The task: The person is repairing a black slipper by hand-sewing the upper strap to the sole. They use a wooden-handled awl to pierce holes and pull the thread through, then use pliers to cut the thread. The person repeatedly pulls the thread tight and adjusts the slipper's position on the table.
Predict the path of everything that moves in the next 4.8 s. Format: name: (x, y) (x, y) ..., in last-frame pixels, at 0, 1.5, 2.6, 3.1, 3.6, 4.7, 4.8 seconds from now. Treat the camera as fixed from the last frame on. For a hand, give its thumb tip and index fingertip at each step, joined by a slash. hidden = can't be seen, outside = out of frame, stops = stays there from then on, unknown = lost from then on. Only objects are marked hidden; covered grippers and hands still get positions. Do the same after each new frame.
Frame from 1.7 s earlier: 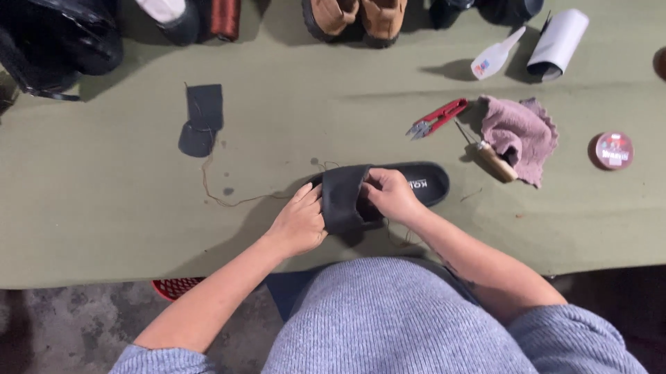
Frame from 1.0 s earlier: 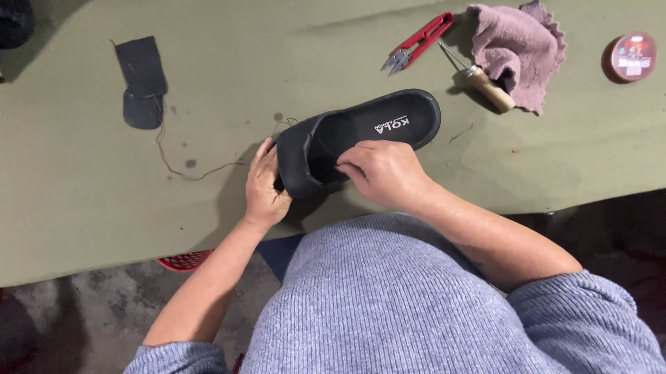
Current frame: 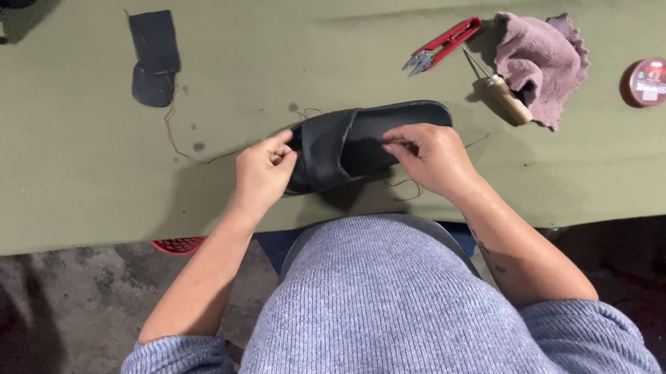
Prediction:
black slide slipper: (362, 145) (371, 144) (379, 154) (378, 151) (377, 154) (386, 165) (387, 163)
left hand: (291, 155)/(290, 134) (314, 174)/(315, 172) (320, 169)/(326, 176) (341, 177)/(341, 179) (343, 175)/(338, 175) (325, 169)/(329, 169) (323, 171)/(327, 172)
right hand: (390, 145)/(386, 138) (384, 141)/(377, 141) (376, 171)/(383, 175) (374, 173)/(380, 179) (365, 175)/(371, 179) (359, 185)/(354, 174) (359, 179)/(356, 169)

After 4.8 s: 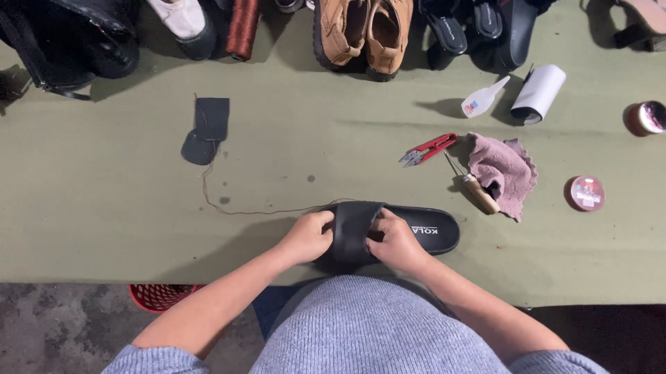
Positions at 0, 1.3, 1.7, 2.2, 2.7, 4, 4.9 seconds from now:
black slide slipper: (383, 230) (367, 232) (376, 233) (375, 229) (373, 230) (371, 233) (375, 196)
brown sewing thread: (231, 213) (236, 213) (238, 213) (239, 211) (234, 212) (214, 224) (223, 197)
left hand: (328, 231)/(331, 233) (322, 241)/(321, 241) (316, 256)/(311, 261) (319, 248)/(316, 255) (314, 252)/(312, 261) (324, 225)/(327, 217) (330, 228)/(318, 238)
right hand: (359, 240)/(357, 231) (347, 235)/(341, 222) (351, 254)/(346, 242) (338, 253)/(333, 241) (343, 244)/(339, 238) (394, 219)/(384, 212) (385, 220)/(402, 230)

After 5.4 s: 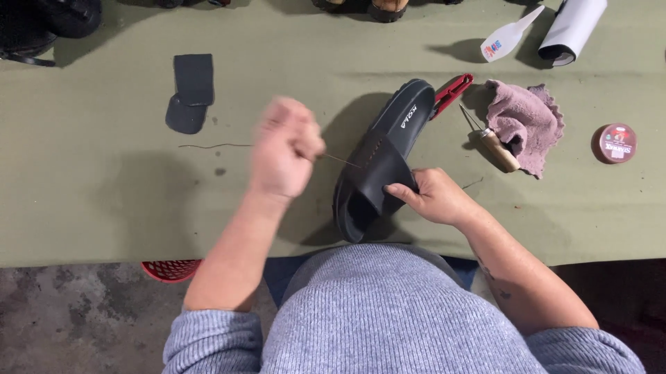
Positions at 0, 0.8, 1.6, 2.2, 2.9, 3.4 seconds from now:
black slide slipper: (383, 158) (373, 160) (368, 156) (380, 162) (380, 157) (371, 161)
brown sewing thread: (250, 146) (246, 133) (246, 133) (254, 135) (251, 141) (249, 142)
left hand: (297, 106)/(301, 121) (337, 194)/(326, 167) (332, 190)/(324, 158) (336, 180)/(335, 180) (342, 188)/(346, 197) (317, 159)/(322, 169)
right hand: (393, 185)/(420, 203) (381, 193)/(404, 204) (371, 183)/(396, 188) (394, 195)/(415, 205) (389, 197)/(403, 201) (393, 195)/(410, 195)

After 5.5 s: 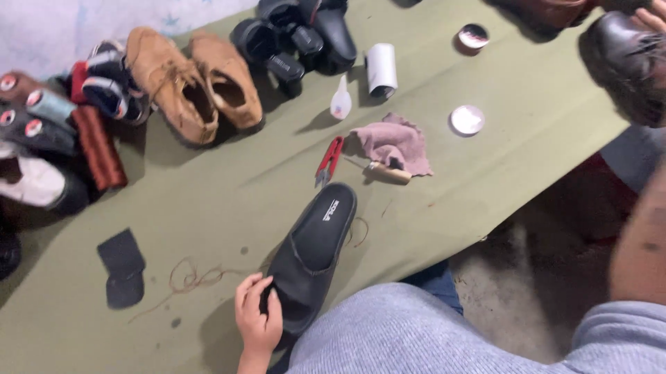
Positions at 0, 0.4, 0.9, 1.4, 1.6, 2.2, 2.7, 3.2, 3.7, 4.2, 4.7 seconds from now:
black slide slipper: (310, 255) (305, 269) (312, 258) (313, 260) (314, 260) (278, 252) (258, 248) (276, 217) (263, 220) (269, 200) (284, 199)
wooden-handled awl: (385, 171) (385, 171) (385, 171) (385, 171) (388, 171) (389, 179) (401, 176) (405, 184) (410, 178) (296, 255) (267, 257)
brown sewing thread: hidden (174, 289) (158, 289) (223, 284) stops
left hand: (271, 293)/(271, 281) (274, 299)/(271, 290) (266, 296)/(260, 294) (228, 308)/(222, 306) (274, 293)/(263, 268) (218, 292)/(221, 268) (208, 278)/(208, 270) (183, 279)/(176, 271) (165, 267)/(167, 261) (174, 254)/(173, 249) (187, 252)/(185, 244)

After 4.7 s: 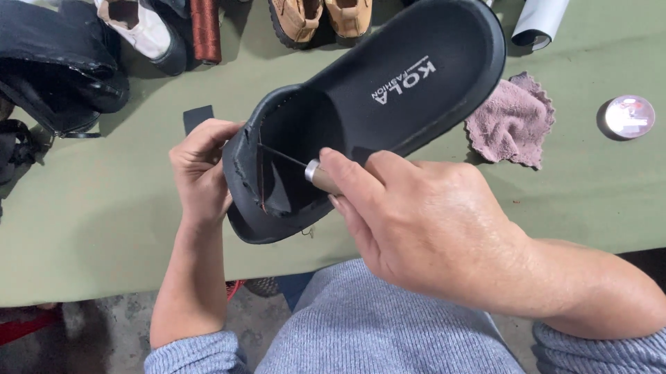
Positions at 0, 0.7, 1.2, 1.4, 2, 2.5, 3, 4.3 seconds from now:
black slide slipper: (359, 119) (364, 122) (357, 122) (356, 124) (362, 125) (359, 124) (352, 122) (376, 131)
wooden-handled awl: (318, 175) (302, 162) (299, 163) (297, 162) (304, 165) (307, 165) (308, 159) (268, 215)
left hand: (248, 139)/(248, 131) (255, 138)/(255, 133) (254, 137)/(255, 135) (255, 137)/(258, 136) (258, 141)/(260, 134) (259, 140)/(261, 133) (261, 142)/(262, 138) (259, 170)/(259, 162)
right hand: (344, 195)/(329, 157) (341, 196)/(310, 141) (340, 195)/(310, 137) (345, 188)/(308, 137) (334, 179)/(327, 144) (336, 173)/(331, 160) (336, 169)/(332, 158) (340, 226)/(317, 191)

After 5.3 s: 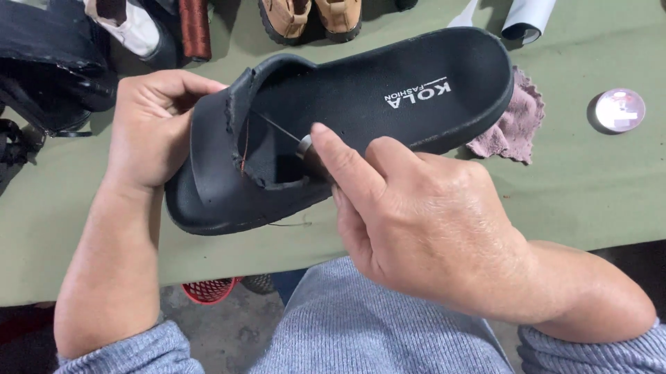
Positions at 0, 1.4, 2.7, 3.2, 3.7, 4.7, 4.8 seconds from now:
black slide slipper: (338, 125) (330, 135) (327, 134) (385, 177) (392, 184) (370, 169) (369, 169)
wooden-handled awl: (309, 149) (290, 148) (290, 147) (399, 215) (398, 218) (394, 225) (392, 222)
left hand: (234, 100)/(231, 93) (226, 110)/(228, 103) (234, 117)/(233, 109) (306, 197)/(312, 194) (314, 207)/(320, 204) (306, 194)/(316, 191) (306, 195)/(314, 191)
right hand: (355, 185)/(322, 131) (327, 187)/(299, 122) (330, 185)/(303, 123) (405, 230)/(390, 208) (407, 239)/(392, 217) (390, 233)/(380, 206) (387, 230)/(375, 205)

